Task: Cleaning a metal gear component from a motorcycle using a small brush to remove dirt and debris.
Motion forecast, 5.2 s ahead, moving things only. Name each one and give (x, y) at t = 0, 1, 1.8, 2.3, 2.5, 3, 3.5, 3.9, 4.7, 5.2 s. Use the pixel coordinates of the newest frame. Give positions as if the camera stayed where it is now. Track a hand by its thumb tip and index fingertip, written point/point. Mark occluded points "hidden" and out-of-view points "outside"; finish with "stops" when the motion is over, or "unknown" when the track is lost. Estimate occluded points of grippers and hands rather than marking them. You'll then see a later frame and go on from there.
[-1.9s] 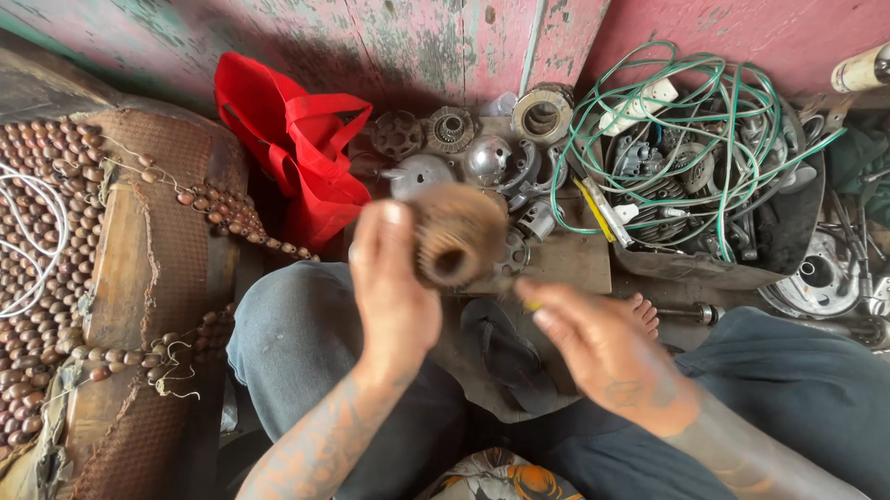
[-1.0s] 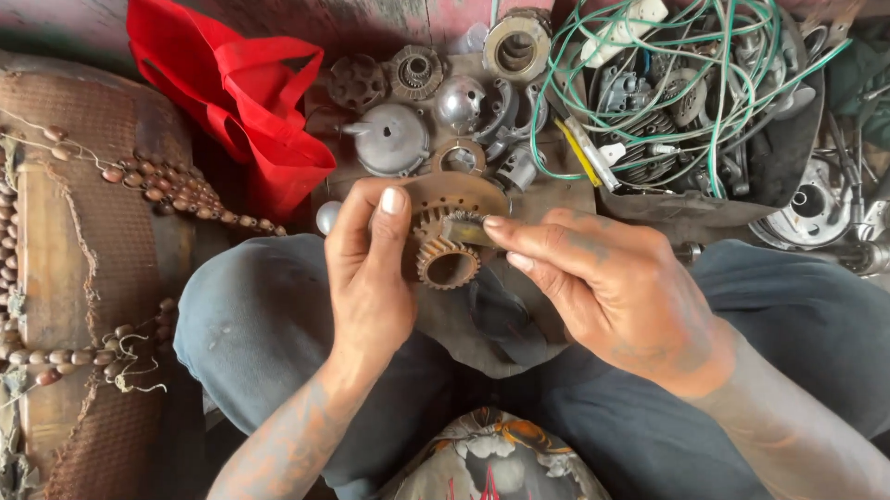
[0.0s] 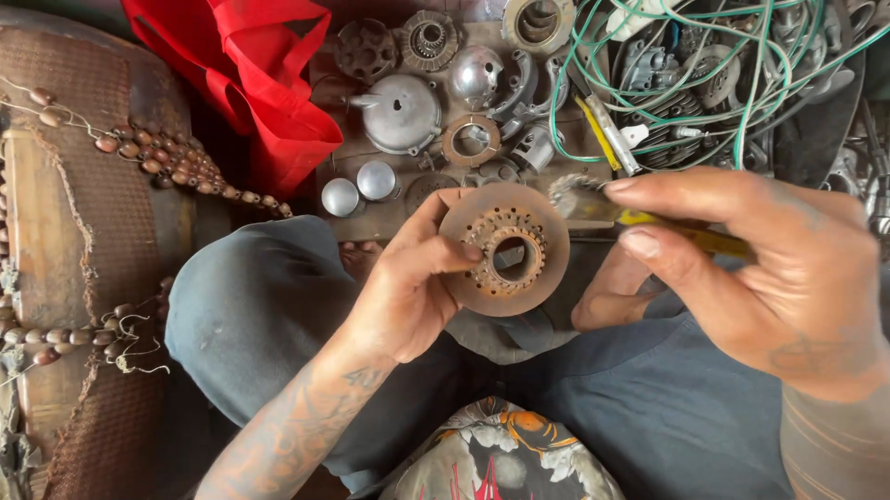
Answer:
rusty metal gear with disc: (505, 250) (501, 261) (482, 268) (454, 276) (434, 261) (456, 267) (489, 284) (477, 281) (474, 286) (492, 309)
yellow-handled wire brush: (651, 222) (679, 183) (582, 249) (585, 240) (611, 236) (514, 287) (623, 210) (606, 260) (601, 248) (586, 303)
left hand: (474, 259)/(480, 207) (516, 302)/(491, 228) (497, 309)/(465, 229) (472, 310)/(449, 235) (419, 280)/(413, 219) (422, 259)/(427, 230) (452, 272)/(462, 246) (445, 279)/(449, 239) (455, 295)/(450, 250) (481, 311)/(483, 273)
right hand: (636, 231)/(640, 186) (658, 187)/(652, 173) (537, 268)/(536, 264) (560, 258)/(567, 259) (597, 246)/(598, 235) (540, 311)/(531, 288) (615, 228)/(595, 238) (570, 270)/(566, 275) (571, 267)/(572, 270) (563, 318)/(561, 332)

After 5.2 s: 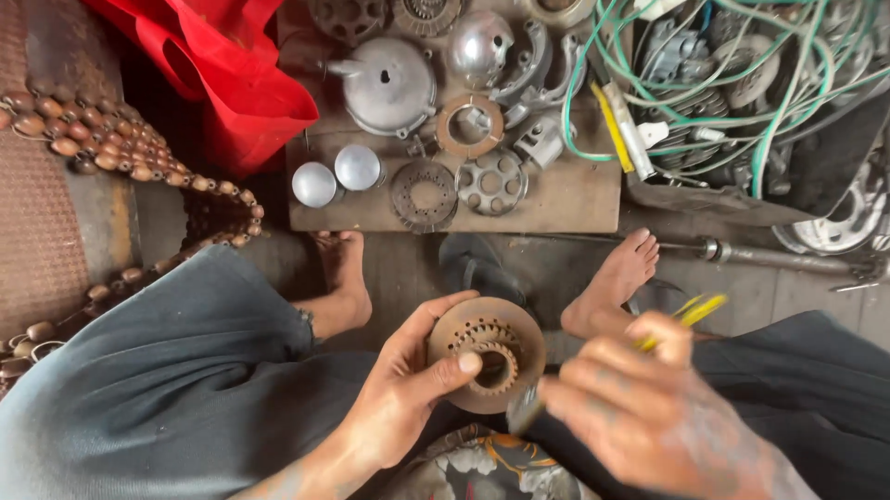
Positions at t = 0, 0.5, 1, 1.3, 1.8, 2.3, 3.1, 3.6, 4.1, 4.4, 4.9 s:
rusty metal gear with disc: (485, 354) (471, 374) (448, 369) (439, 383) (430, 385) (452, 363) (442, 343) (429, 317) (459, 312) (467, 313) (503, 316)
yellow-handled wire brush: (598, 364) (624, 286) (560, 341) (552, 318) (520, 322) (529, 310) (531, 347) (608, 297) (636, 329) (619, 354) (618, 357)
left hand: (473, 363)/(475, 303) (460, 365)/(469, 328) (455, 376)/(449, 342) (446, 389)/(443, 352) (452, 409)/(445, 355) (474, 393)/(459, 321) (450, 353)/(437, 295) (405, 330)/(399, 273) (461, 356)/(433, 269) (482, 367)/(450, 283) (500, 386)/(487, 356)
right hand: (570, 381)/(566, 394) (591, 301)/(602, 322) (539, 355)/(550, 354) (523, 341)/(530, 331) (498, 338)/(517, 329) (500, 317)/(531, 323) (505, 365)/(528, 359) (573, 312)/(581, 289) (616, 338)/(629, 313) (603, 359)/(605, 344) (571, 354)/(571, 346)

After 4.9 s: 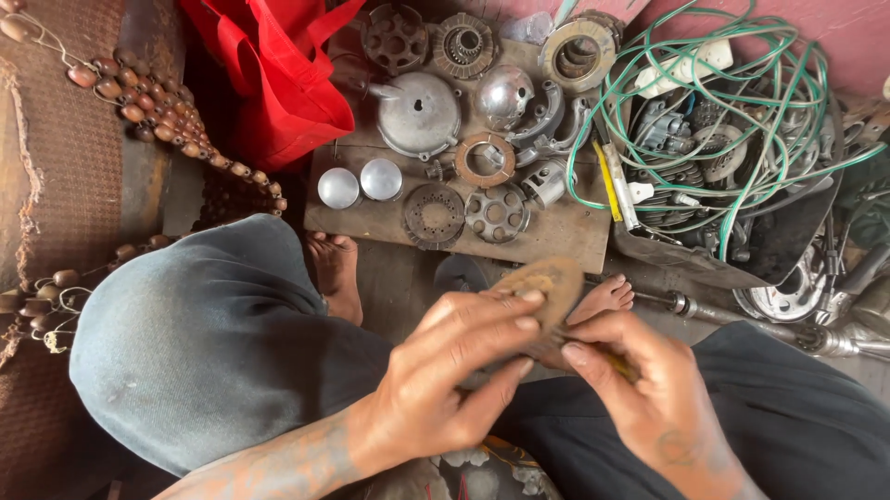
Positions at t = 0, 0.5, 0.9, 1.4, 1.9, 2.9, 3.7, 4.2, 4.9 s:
rusty metal gear with disc: (540, 300) (636, 417) (638, 424) (570, 344) (544, 358) (514, 337) (573, 303) (548, 288) (524, 265)
yellow-handled wire brush: (615, 362) (617, 382) (591, 387) (551, 326) (646, 419) (620, 357) (664, 349) (653, 336) (679, 332)
left hand: (528, 361)/(528, 328) (607, 493)/(627, 298) outside/(649, 312) (613, 444)/(548, 254) (574, 436)/(517, 253) (556, 436)/(504, 233) (602, 365)/(591, 255) (537, 264)/(568, 309) (530, 243)/(553, 273)
right hand: (575, 356)/(575, 351) (661, 383)/(644, 351) (635, 397)/(627, 338) (612, 361)/(617, 361) (590, 353)/(607, 370) (620, 378)/(614, 337) (650, 339)/(650, 350) (678, 343)/(673, 346) (719, 362)/(714, 337)

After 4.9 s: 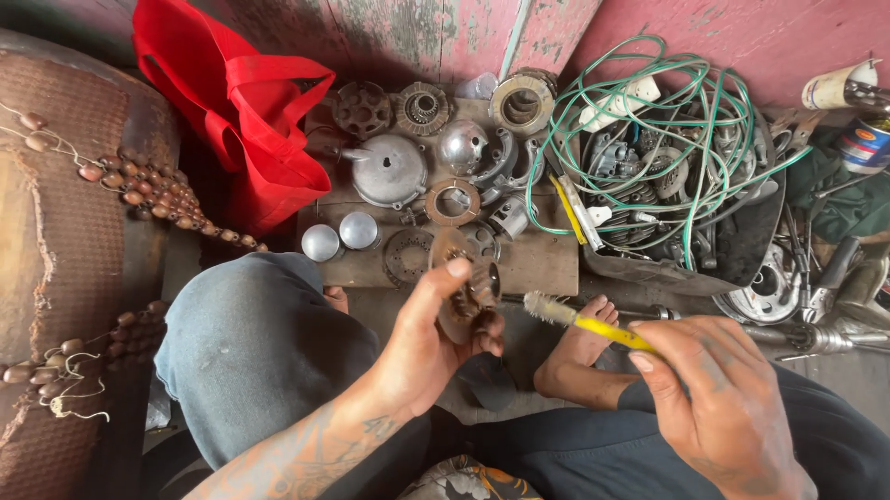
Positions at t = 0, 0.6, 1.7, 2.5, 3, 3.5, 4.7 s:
rusty metal gear with disc: (462, 286) (491, 308) (505, 352) (444, 331) (465, 354) (452, 340) (448, 341)
yellow-handled wire brush: (609, 331) (591, 360) (664, 344) (607, 382) (598, 358) (542, 380) (552, 360)
left hand: (462, 266)/(490, 290) (524, 331)/(493, 297) (533, 434)/(512, 305) (425, 350)/(491, 276) (438, 353)/(528, 310) (431, 334)/(507, 302) (427, 325)/(496, 301)
right hand: (644, 353)/(639, 332) (620, 356)/(619, 354) (696, 351)/(685, 334) (642, 386)/(632, 365) (633, 375)/(625, 348) (581, 389)/(569, 360) (584, 371)/(577, 347)

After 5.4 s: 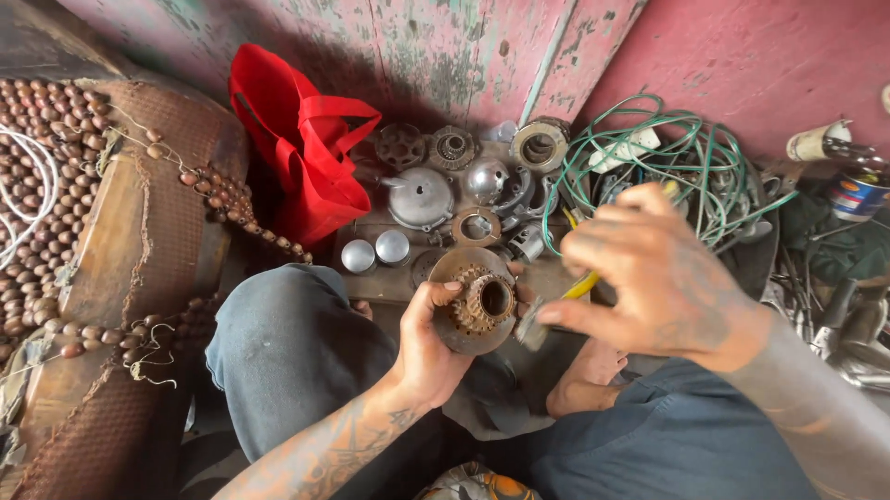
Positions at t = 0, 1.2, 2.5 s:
rusty metal gear with disc: (474, 300) (461, 275) (434, 291)
yellow-handled wire brush: (580, 287) (538, 247) (528, 253)
left hand: (455, 286)/(517, 269) (439, 263)/(500, 252) (413, 286)/(464, 256)
right hand: (544, 322)/(590, 283) (504, 280)/(542, 235) (482, 294)/(533, 261)

